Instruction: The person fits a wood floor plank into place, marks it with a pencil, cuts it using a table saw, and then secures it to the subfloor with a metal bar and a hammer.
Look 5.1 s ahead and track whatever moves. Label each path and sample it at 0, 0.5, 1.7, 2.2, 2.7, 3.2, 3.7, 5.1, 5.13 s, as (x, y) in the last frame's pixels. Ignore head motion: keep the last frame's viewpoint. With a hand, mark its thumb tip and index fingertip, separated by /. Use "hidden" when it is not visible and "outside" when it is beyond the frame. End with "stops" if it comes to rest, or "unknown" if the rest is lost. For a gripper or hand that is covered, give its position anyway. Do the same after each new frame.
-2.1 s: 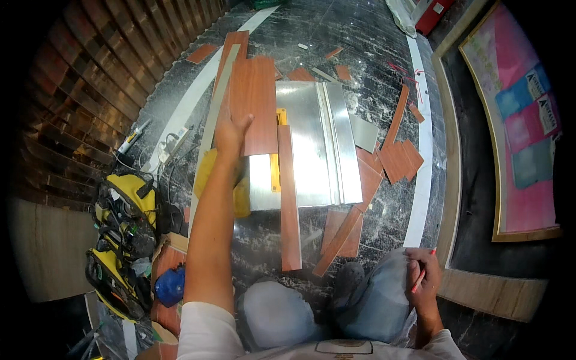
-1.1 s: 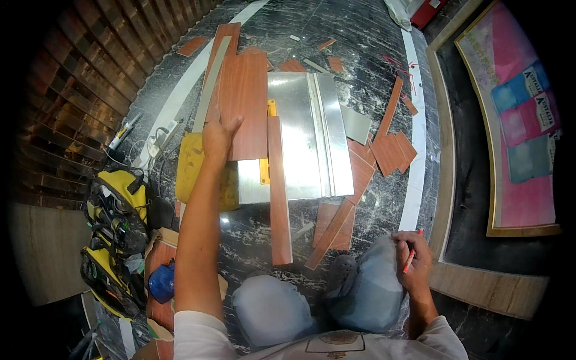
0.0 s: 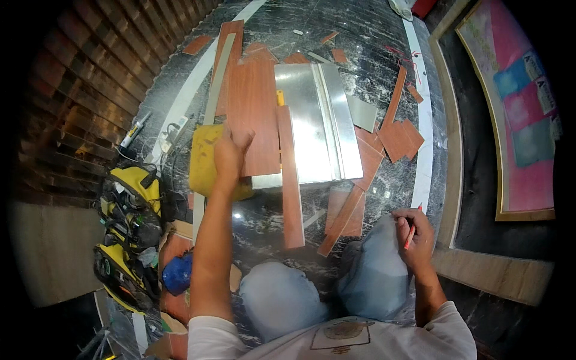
wide wood floor plank: (253, 116) (255, 128) (256, 140) (251, 138) (297, 115) (267, 74) (254, 85) (252, 92) (251, 91)
red pencil: (412, 230) (408, 230) (409, 229) (404, 226) (435, 95) (358, 89) (318, 91) (317, 98) (316, 98)
left hand: (254, 133)/(228, 123) (255, 145)/(226, 135) (255, 162)/(224, 149) (244, 155)/(223, 138) (230, 158)/(220, 91) (214, 110)/(220, 116) (234, 100)/(235, 98) (236, 106)/(237, 108) (236, 106)/(237, 108)
right hand: (402, 219)/(400, 214) (398, 218)/(397, 214) (397, 218)/(396, 214) (392, 215)/(392, 211) (412, 80)/(387, 72) (341, 83)/(336, 82) (305, 94)/(318, 91) (301, 100)/(313, 96) (300, 99)/(313, 96)

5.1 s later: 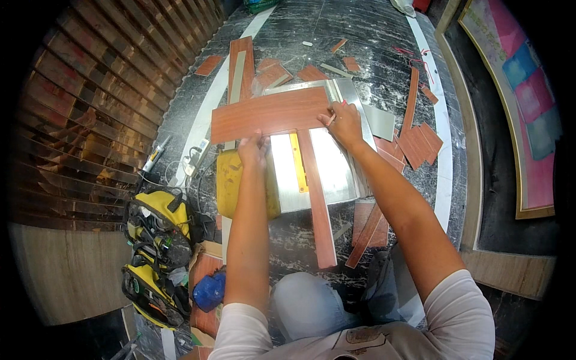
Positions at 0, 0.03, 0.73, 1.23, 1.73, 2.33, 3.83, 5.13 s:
wide wood floor plank: (270, 113) (269, 113) (263, 121) (252, 168) (259, 159) (275, 159) (279, 174) (263, 189)
narrow wood plank strip: (318, 197) (318, 197) (318, 197) (318, 197) (318, 197) (326, 203) (333, 194) (328, 201)
red pencil: (335, 115) (334, 115) (321, 97) hidden hidden hidden hidden hidden
left hand: (256, 128)/(257, 130) (256, 128)/(257, 130) (244, 132)/(232, 123) (240, 184)/(225, 182) (252, 171)/(247, 176) (267, 169)/(253, 177) (275, 185)/(252, 176) (262, 221)/(231, 204)
right hand: (319, 118)/(331, 113) (319, 118)/(330, 113) (306, 101)/(311, 92) (335, 106)/(335, 109) (336, 221)/(341, 222) (335, 231)/(340, 237) (335, 223)/(338, 232) (350, 123)/(353, 122)

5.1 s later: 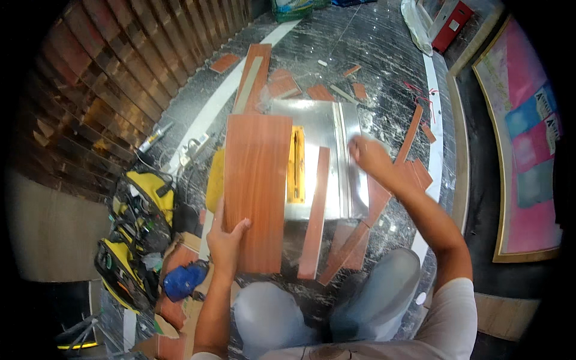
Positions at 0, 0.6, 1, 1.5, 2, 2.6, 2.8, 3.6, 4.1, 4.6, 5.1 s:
wide wood floor plank: (256, 191) (186, 256) (194, 256) outside hidden outside hidden hidden hidden hidden hidden
left hand: (250, 221)/(223, 199) (151, 284)/(146, 272) (314, 341)/(314, 315) unknown
right hand: (351, 146)/(354, 146) (344, 155)/(347, 154) outside unknown

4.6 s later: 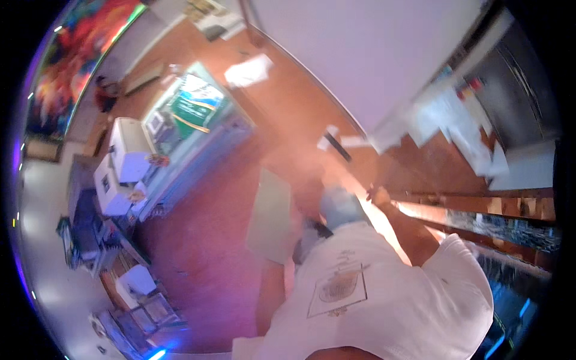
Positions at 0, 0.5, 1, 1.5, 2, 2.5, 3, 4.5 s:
wide wood floor plank: (270, 216) (252, 137) (238, 52) (217, 21) (214, 10) (198, 16) (201, 28) (222, 60)
left hand: (274, 232)/(277, 232) (264, 137)/(274, 145) (239, 50)/(256, 45) (222, 15)/(230, 9) (207, 16)/(207, 19) (186, 26)/(187, 28) (189, 33)/(190, 34) (208, 60)/(211, 62)
right hand: (367, 191)/(367, 196) (340, 166)/(343, 170) (264, 56)/(257, 47) (232, 19)/(230, 17) (217, 16)/(219, 17) (199, 14)/(201, 15) (207, 26)/(206, 28) (225, 45)/(225, 43)

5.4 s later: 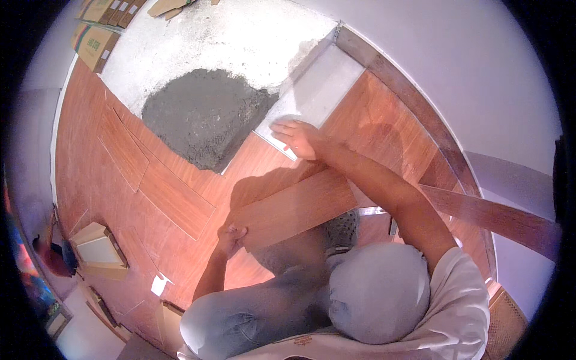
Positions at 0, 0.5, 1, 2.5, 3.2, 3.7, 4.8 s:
wide wood floor plank: (292, 208) (293, 209) (292, 207) (315, 102) (317, 100) (321, 99) (318, 104)
left hand: (245, 229)/(248, 217) (245, 229)/(247, 220) (243, 231)/(240, 216) (291, 158)/(270, 142) (288, 158)/(271, 143) stops
right hand: (286, 144)/(275, 134) (292, 147)/(280, 132) (316, 124)/(313, 114) (347, 91)/(343, 90) (346, 88)/(343, 89) (348, 89)/(347, 88) (343, 92)/(346, 96)

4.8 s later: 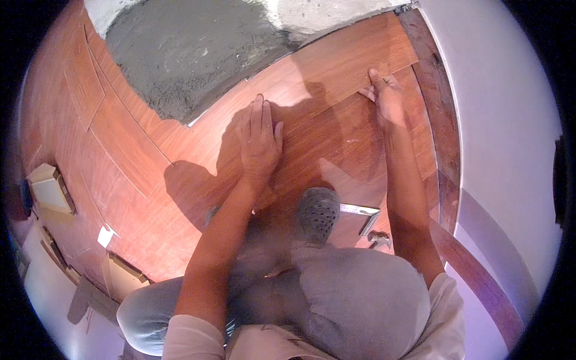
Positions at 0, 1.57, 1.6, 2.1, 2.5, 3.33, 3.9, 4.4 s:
left hand: (280, 125)/(266, 102) (272, 122)/(262, 101) (271, 122)/(262, 101) (274, 123)/(273, 103) (284, 140)/(297, 125) (281, 138)/(294, 124) (280, 138)/(293, 123) (303, 131)/(316, 113)
right hand: (371, 69)/(370, 75) (365, 70)/(367, 79) (365, 70)/(367, 79) (365, 69)/(365, 78) (359, 72)/(363, 89) (368, 86)/(377, 72) (363, 93)/(373, 73) (371, 89)/(371, 72)

